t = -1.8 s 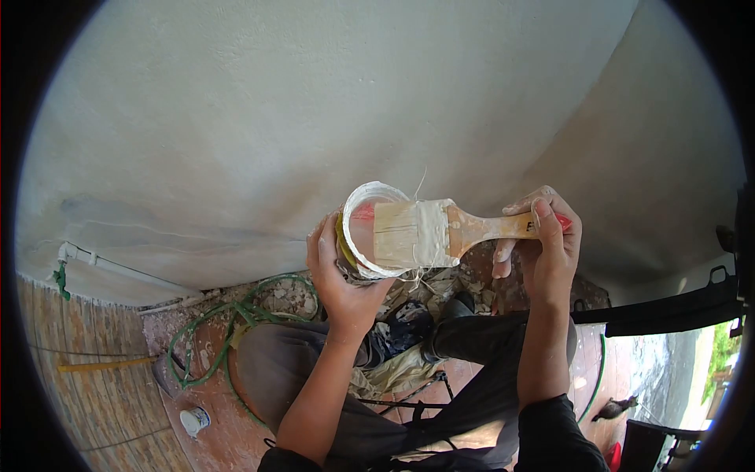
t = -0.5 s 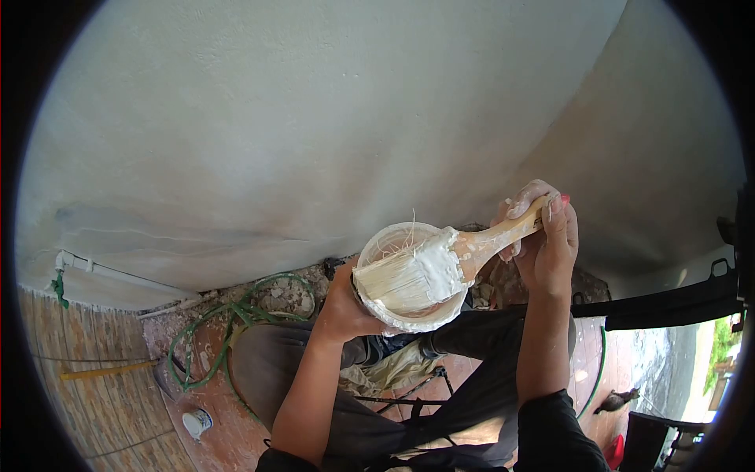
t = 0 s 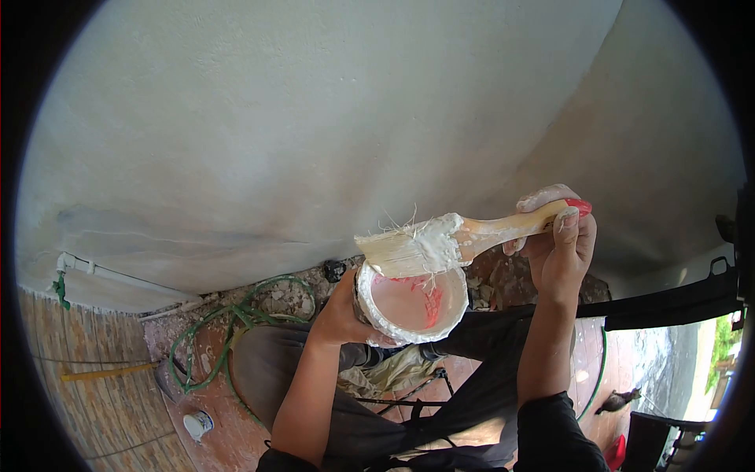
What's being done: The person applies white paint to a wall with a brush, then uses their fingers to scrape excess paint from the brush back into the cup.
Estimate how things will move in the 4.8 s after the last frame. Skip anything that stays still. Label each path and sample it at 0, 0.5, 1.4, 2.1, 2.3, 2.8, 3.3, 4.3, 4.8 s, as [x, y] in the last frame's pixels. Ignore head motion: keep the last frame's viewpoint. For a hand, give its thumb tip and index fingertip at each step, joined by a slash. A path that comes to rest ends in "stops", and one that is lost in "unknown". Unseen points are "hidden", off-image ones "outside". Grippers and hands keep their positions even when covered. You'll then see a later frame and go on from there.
wooden paintbrush with red handle tip: [472, 237] [511, 227] [500, 270] [525, 219] [547, 199] [545, 196] [543, 193] [541, 190] [535, 198]
paint-covered plastic cup: [409, 300] [426, 304] [429, 311] [406, 259] [368, 239] [357, 239] [351, 235] [380, 233] [380, 236]
left hand: [388, 341]/[385, 260] [407, 354]/[414, 268] [421, 344]/[421, 279] [413, 294]/[379, 227] [385, 263]/[360, 227] [319, 224]/[351, 213] [315, 223]/[350, 213] [395, 263]/[363, 222] [385, 266]/[355, 219]
right hand: [576, 211]/[527, 202] [607, 196]/[564, 200] [594, 209]/[550, 223] [625, 205]/[584, 195] [638, 207]/[603, 186] unknown

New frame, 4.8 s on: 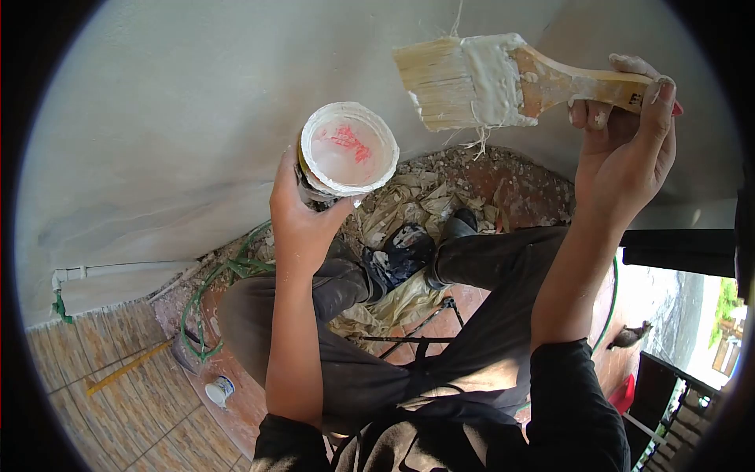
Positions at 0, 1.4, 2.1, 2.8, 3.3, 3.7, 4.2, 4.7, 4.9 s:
wooden paintbrush with red handle tip: [538, 83] [445, 102] [418, 140] [408, 143] [395, 165] [403, 162] [450, 116] [454, 108] [452, 104]
paint-covered plastic cup: [346, 153] [342, 150] [361, 157] [374, 162] [365, 161] [366, 159] [337, 148] stops
left hand: [356, 189]/[313, 138] [366, 185]/[303, 133] [376, 194]/[328, 140] [388, 195]/[337, 130] [385, 191]/[335, 129] [382, 195]/[331, 135] [366, 190]/[326, 142] [372, 196]/[335, 146] [364, 196]/[327, 143]
right hand: [666, 97]/[615, 61] [548, 66]/[520, 65] [502, 140]/[475, 102] [465, 154]/[442, 103] [421, 186]/[406, 148] [437, 182]/[424, 142] [576, 107]/[547, 63] [571, 69]/[521, 44] [575, 67]/[520, 42]

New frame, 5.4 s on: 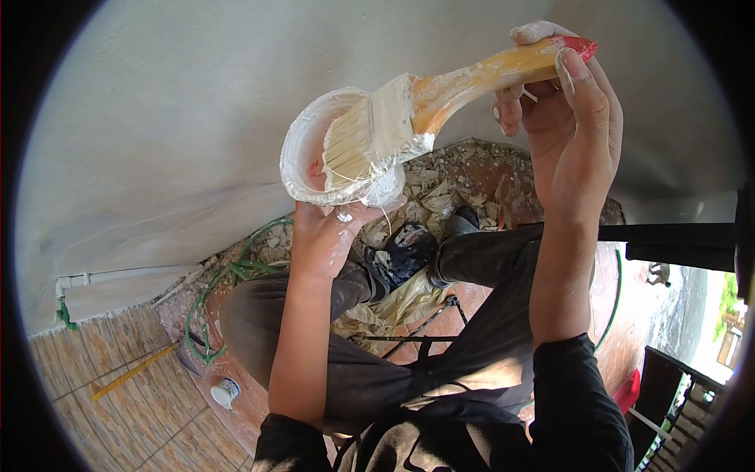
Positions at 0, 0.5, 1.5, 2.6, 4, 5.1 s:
wooden paintbrush with red handle tip: [440, 98] [445, 85] [505, 37] [494, 42] [370, 65] outside
paint-covered plastic cup: [340, 153] [342, 155] [292, 172] [292, 168] [276, 153] [283, 153]
left hand: [349, 198]/[344, 142] [347, 192]/[341, 147] [246, 216]/[298, 139] [243, 202]/[306, 137] [248, 179]/[275, 129] [250, 182]/[279, 134]
right hand: [577, 61]/[517, 35] [587, 57]/[523, 30] [606, 64]/[565, 37] [596, 61]/[555, 34] [496, 81]/[481, 43] [614, 54]/[586, 27]

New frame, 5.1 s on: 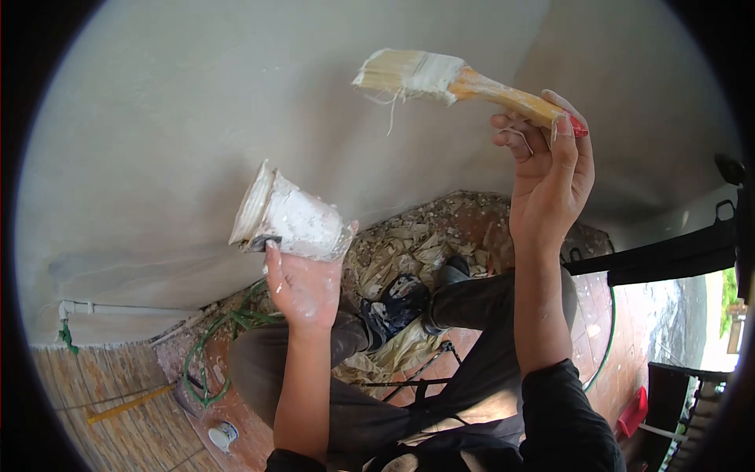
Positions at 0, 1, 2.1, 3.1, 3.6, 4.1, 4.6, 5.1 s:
wooden paintbrush with red handle tip: [468, 84] [582, 118] [551, 111] [584, 80] [584, 70] [471, 177] [444, 169] [426, 156]
paint-covered plastic cup: [291, 218] [301, 226] [242, 240] [246, 237] [252, 238] [244, 258] [269, 240] [324, 231]
left hand: [265, 243]/[287, 201] [271, 242]/[294, 204] [217, 264]/[244, 212] [224, 265]/[250, 213] [234, 264]/[259, 213] [215, 275]/[262, 220] [260, 254]/[273, 204] [341, 249]/[327, 208]
right hand: [562, 118]/[541, 95] [580, 138]/[585, 125] [553, 124]/[556, 121] [585, 88]/[585, 91] [582, 86]/[582, 89] [484, 183]/[483, 171] [460, 187]/[443, 175] [414, 202]/[391, 197]

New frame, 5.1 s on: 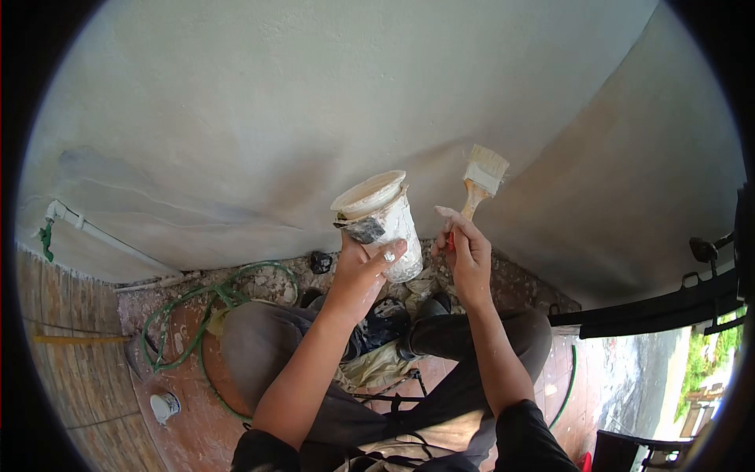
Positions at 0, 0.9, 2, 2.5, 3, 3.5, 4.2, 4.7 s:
wooden paintbrush with red handle tip: [475, 192] [459, 203] [469, 201] [470, 203] [471, 202] [468, 205] [477, 202] [511, 193]
paint-covered plastic cup: [381, 225] [400, 237] [407, 240] [409, 242] [407, 242] [415, 245] [411, 248] [403, 239]
left hand: [397, 243]/[385, 208] [419, 255]/[395, 222] [425, 262]/[401, 224] [427, 266]/[400, 226] [419, 263]/[406, 229] [428, 269]/[413, 231] [424, 269]/[412, 233] [416, 264]/[399, 224]
right hand: [455, 225]/[438, 216] [431, 241]/[431, 221] [437, 238]/[437, 231] [443, 234]/[438, 232] [445, 233]/[441, 224] [448, 236]/[440, 232] [454, 233]/[449, 230] [483, 222]/[481, 217]

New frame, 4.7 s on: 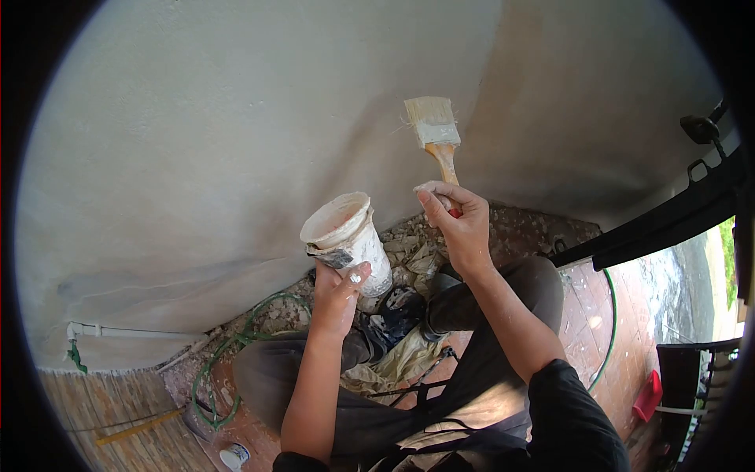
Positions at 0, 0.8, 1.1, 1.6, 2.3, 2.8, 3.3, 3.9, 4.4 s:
wooden paintbrush with red handle tip: [441, 152] [413, 176] [414, 173] [419, 170] [423, 170] [395, 193] [397, 194] [401, 190] [403, 188]
paint-covered plastic cup: [348, 244] [367, 239] [366, 237] [371, 241] [343, 245] [348, 234] [357, 229] [368, 220] [372, 218]
left hand: [365, 266]/[344, 229] [371, 259]/[360, 224] [378, 262]/[357, 224] [378, 266]/[361, 227] [313, 254]/[349, 219] [355, 249]/[309, 226] [324, 244]/[321, 225] [318, 249]/[324, 228] [309, 249]/[328, 225]
right hand: [421, 196]/[419, 190] [387, 234]/[390, 213] [395, 230]/[396, 215] [398, 228]/[401, 216] [417, 209]/[403, 211] [379, 246]/[381, 225] [379, 240]/[382, 219] [395, 218]/[386, 224] [391, 228]/[384, 225]

